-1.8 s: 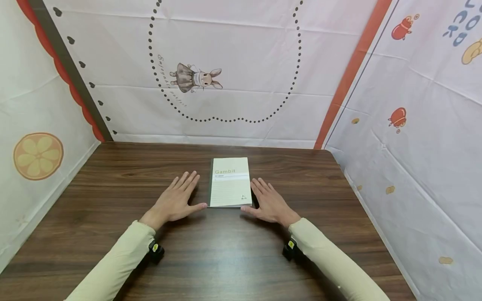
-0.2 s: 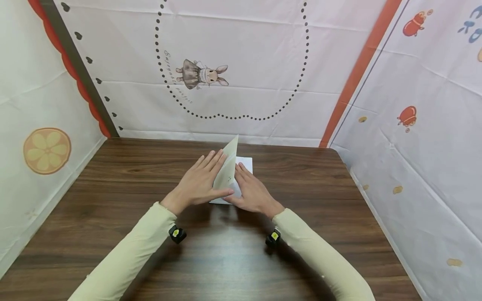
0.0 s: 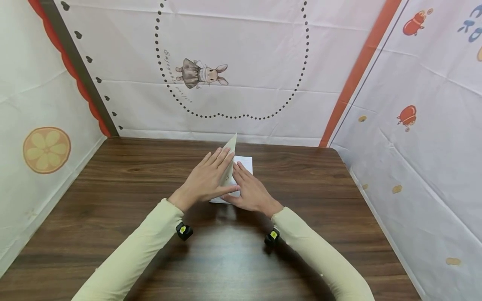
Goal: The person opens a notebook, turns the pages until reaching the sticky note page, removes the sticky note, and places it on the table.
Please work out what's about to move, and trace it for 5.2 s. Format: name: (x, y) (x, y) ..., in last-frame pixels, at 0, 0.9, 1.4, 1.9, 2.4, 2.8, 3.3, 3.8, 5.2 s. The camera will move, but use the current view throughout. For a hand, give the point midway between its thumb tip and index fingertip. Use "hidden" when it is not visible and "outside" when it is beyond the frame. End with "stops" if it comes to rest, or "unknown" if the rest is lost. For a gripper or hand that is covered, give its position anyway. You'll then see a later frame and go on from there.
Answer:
pale yellow notebook: (230, 179) (227, 178) (218, 176) (215, 175) stops
left hand: (232, 170) (209, 161) (187, 166) (182, 173) (176, 178) (172, 183) (173, 188) unknown
right hand: (223, 181) (235, 178) unknown

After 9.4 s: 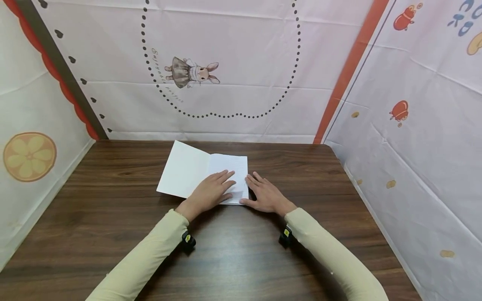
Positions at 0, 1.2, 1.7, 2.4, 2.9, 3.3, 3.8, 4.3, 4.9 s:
left hand: (230, 189) (180, 171) (167, 179) (170, 186) (170, 191) (169, 191) unknown

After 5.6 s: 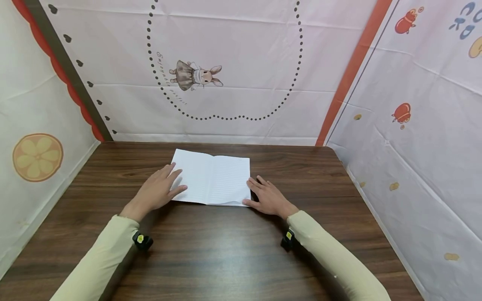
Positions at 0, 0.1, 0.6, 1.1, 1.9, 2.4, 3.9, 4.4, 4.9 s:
left hand: (179, 180) (185, 176) (220, 179) (237, 193) (239, 198) (234, 196) (183, 176) (168, 184) (166, 192)

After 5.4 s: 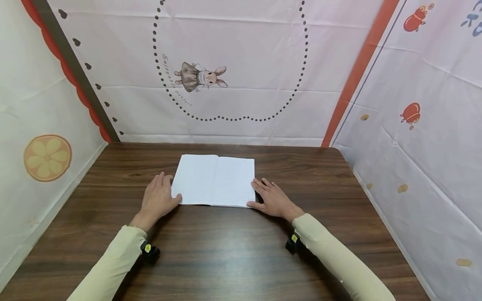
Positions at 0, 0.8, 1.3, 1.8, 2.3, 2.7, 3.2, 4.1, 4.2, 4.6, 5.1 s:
left hand: (171, 187) (177, 192) (176, 192) (176, 192) (177, 192) (191, 183) (238, 199) (239, 196) (237, 193) (229, 184) (212, 176)

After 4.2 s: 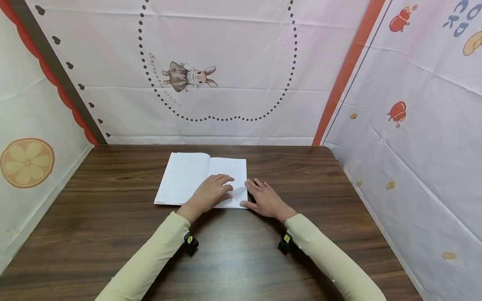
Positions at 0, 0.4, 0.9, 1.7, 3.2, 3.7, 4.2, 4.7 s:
left hand: (229, 194) (221, 185) (202, 178) (165, 183) (171, 193) (168, 194) unknown

